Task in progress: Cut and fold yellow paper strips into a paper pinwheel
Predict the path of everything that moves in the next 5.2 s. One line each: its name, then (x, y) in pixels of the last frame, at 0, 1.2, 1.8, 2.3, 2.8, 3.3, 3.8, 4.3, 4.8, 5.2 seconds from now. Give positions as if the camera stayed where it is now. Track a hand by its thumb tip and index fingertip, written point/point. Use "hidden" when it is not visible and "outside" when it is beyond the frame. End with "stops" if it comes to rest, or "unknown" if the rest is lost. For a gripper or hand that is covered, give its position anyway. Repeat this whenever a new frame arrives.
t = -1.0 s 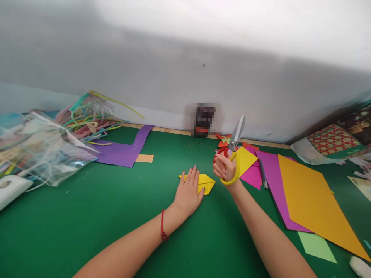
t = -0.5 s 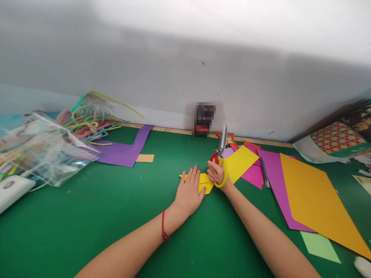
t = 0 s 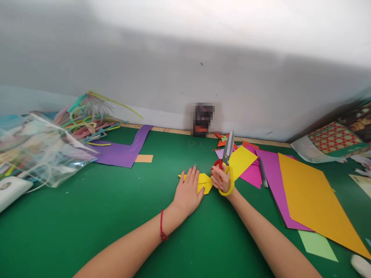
scissors with red and yellow handles: (225, 164) (219, 170) (216, 170) (220, 175) (219, 174) (218, 175) (219, 170) (215, 162) (216, 157) (216, 152)
right hand: (212, 164)/(218, 174) (205, 174)/(214, 184) (202, 176)/(211, 184) (204, 183)/(212, 190) (206, 181)/(215, 188) (203, 182)/(212, 188) (204, 177)/(213, 183) (200, 168)/(210, 176) unknown

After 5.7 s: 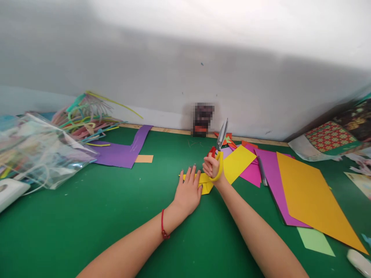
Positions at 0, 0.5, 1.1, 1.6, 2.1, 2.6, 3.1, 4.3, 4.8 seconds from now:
scissors with red and yellow handles: (219, 151) (217, 155) (221, 157) (229, 159) (218, 163) (228, 163) (225, 162) (216, 165) (220, 173)
right hand: (202, 157)/(212, 163) (203, 158)/(212, 164) (207, 162)/(216, 168) (212, 165)/(220, 170) (205, 168)/(214, 171) (210, 169)/(219, 172) (210, 167)/(220, 170) (201, 171)/(209, 177) (204, 176)/(211, 187)

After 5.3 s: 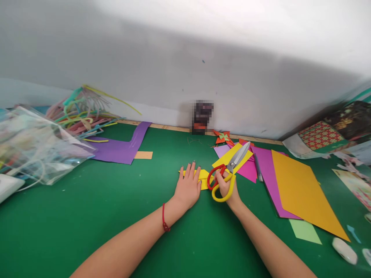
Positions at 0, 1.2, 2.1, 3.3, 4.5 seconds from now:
scissors with red and yellow handles: (230, 171) (211, 164) (219, 170) (206, 172) (202, 176)
right hand: (216, 171)/(216, 180) (204, 167)/(202, 173) (210, 174)/(212, 182) (198, 177)/(199, 183) (192, 180)/(194, 188)

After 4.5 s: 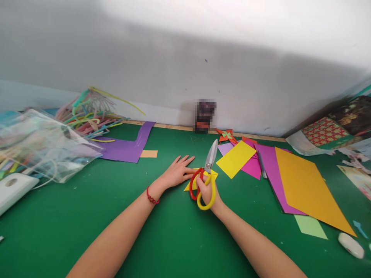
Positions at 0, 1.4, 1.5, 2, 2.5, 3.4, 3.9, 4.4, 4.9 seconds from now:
scissors with red and yellow handles: (207, 173) (238, 163) stops
folded yellow paper piece: (199, 179) (199, 174) (200, 172) (199, 168) (189, 165) (190, 166) stops
left hand: (193, 177)/(198, 174) (194, 173)/(195, 169) (194, 171)/(194, 163) (201, 171)/(196, 165) (197, 166)/(191, 165) (196, 169)/(192, 167) (197, 169)/(194, 168) stops
right hand: (196, 176)/(199, 185) (202, 168)/(205, 171) (205, 165)/(206, 170) (207, 169)/(206, 173) (205, 171)/(205, 180) (204, 176)/(206, 181) (202, 178)/(211, 189) (201, 181)/(214, 194) (201, 180)/(210, 195)

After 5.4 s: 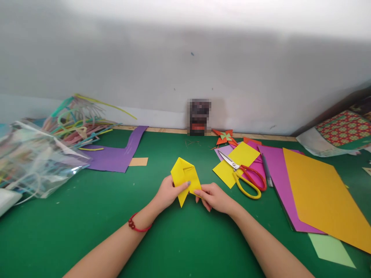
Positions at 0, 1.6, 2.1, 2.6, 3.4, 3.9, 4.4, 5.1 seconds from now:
folded yellow paper piece: (185, 178) (188, 178) (210, 162) (207, 163) (189, 176) (186, 180) (182, 176) (182, 175)
right hand: (193, 191)/(197, 203) (195, 187)/(196, 197) (207, 174)/(204, 168) (207, 177)/(203, 171) (196, 184)/(196, 189) (195, 191)/(200, 195) (197, 186)/(202, 198) (199, 185)/(206, 203)

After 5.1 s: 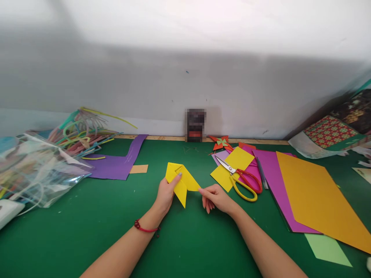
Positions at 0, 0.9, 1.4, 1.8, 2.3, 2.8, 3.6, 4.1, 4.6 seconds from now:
folded yellow paper piece: (181, 181) (184, 182) (196, 207) (194, 212) (192, 217) (194, 215) (198, 209) (199, 192) (199, 188)
left hand: (183, 173)/(181, 172) (187, 177)/(184, 175) (202, 203)/(201, 201) (201, 208)/(201, 208) (198, 213)/(193, 212) (199, 210)/(194, 214) (199, 215)/(195, 219) (184, 178)/(199, 191) (197, 190)/(199, 188)
right hand: (198, 189)/(205, 208) (198, 191)/(205, 202) (200, 187)/(204, 194) (195, 195)/(205, 197) (193, 202)/(203, 207) (194, 199)/(202, 205) (198, 192)/(199, 199) (207, 179)/(205, 186) (208, 178)/(210, 187)

